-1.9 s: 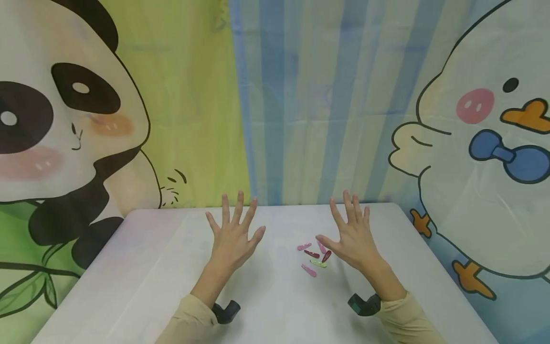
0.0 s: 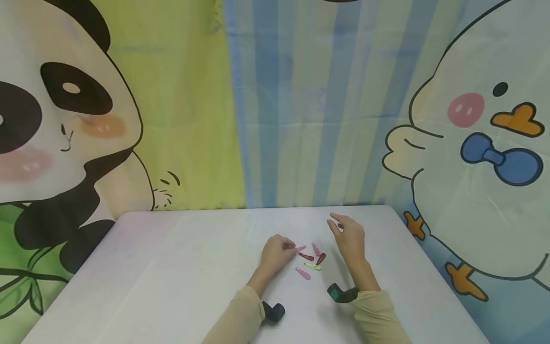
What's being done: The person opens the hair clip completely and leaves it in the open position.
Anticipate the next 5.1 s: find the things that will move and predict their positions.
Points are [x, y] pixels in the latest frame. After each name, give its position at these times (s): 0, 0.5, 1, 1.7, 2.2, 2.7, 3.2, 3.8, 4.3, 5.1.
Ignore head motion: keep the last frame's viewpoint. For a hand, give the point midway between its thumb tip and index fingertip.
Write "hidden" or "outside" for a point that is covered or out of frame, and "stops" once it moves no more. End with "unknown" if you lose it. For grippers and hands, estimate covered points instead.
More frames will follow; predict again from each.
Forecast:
pink hair clip: [300, 248] [299, 250] [298, 249] [293, 241] [291, 243] [291, 243] [290, 243] [287, 246] stops
left hand: [293, 249] [291, 249] [290, 249] [286, 244] [285, 244] [285, 243] [283, 242] [282, 247] stops
right hand: [328, 219] [325, 229] [318, 237] [299, 244] [296, 245] [294, 245] [293, 246] [292, 248] stops

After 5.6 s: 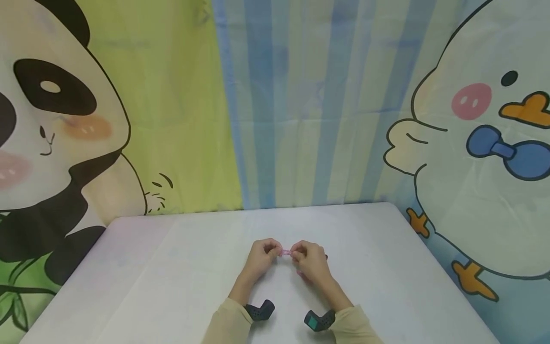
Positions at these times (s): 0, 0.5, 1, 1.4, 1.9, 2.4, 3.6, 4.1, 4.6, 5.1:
pink hair clip: [286, 252] [288, 249] [289, 250] [289, 253] [289, 251] [290, 248] [283, 242] stops
right hand: [290, 254] [292, 252] [293, 252] [292, 253] [291, 253] [295, 247] [305, 241] stops

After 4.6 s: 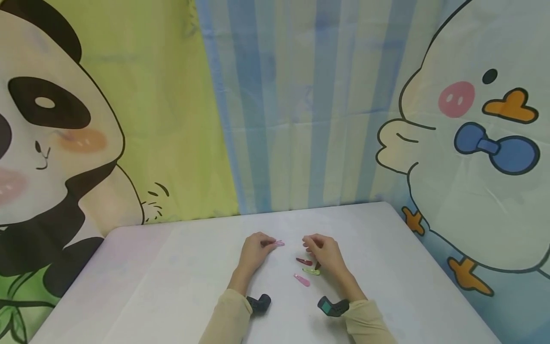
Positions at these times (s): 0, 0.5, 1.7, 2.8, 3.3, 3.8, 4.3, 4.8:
pink hair clip: [302, 280] [302, 280] [302, 280] hidden [302, 278] [296, 276] [279, 270] [278, 271]
left hand: [275, 245] [274, 245] [273, 244] [308, 288] [309, 281] [299, 275] [280, 262] [272, 267]

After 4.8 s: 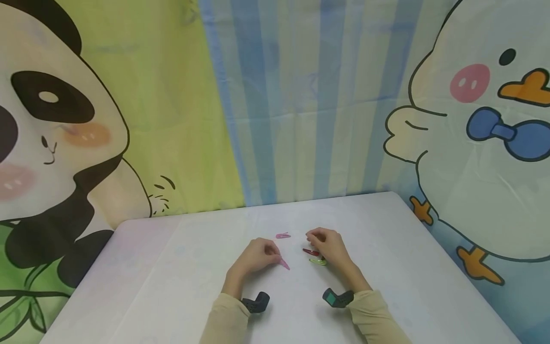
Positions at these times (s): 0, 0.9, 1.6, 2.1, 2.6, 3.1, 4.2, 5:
pink hair clip: [284, 263] [285, 252] [285, 249] [284, 250] [285, 251] [285, 252] [284, 255] [286, 257]
right hand: [305, 237] [292, 246] [291, 250] [289, 251] [289, 251] [290, 253] [289, 256] [290, 259]

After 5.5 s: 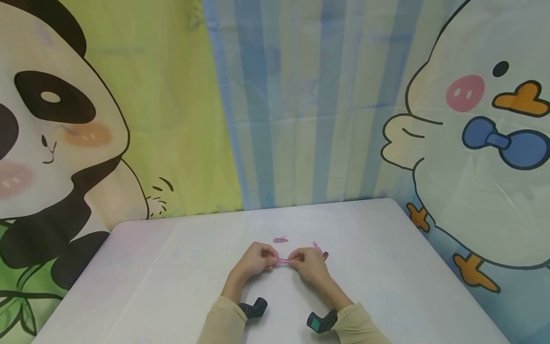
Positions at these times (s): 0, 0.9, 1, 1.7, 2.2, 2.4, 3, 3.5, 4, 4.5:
pink hair clip: [284, 261] [285, 260] [287, 259] [285, 261] [287, 259] [286, 258] [285, 259] [284, 256] [280, 250] [280, 247]
left hand: [276, 262] [279, 261] [281, 261] [279, 262] [282, 260] [282, 261] [282, 261] [279, 259] [275, 252] [274, 248]

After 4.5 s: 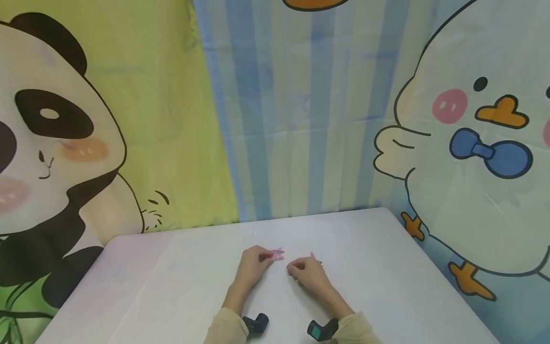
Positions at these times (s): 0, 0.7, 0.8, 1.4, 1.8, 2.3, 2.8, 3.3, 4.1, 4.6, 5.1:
left hand: [270, 258] [271, 258] [271, 258] [271, 258] [271, 258] [271, 257] [270, 257] [270, 256] [271, 256] [293, 263] [303, 268]
right hand: [286, 269] [286, 269] [286, 268] [286, 268] [286, 269] [286, 269] [286, 269] [286, 269] [288, 262] [309, 248] [311, 248]

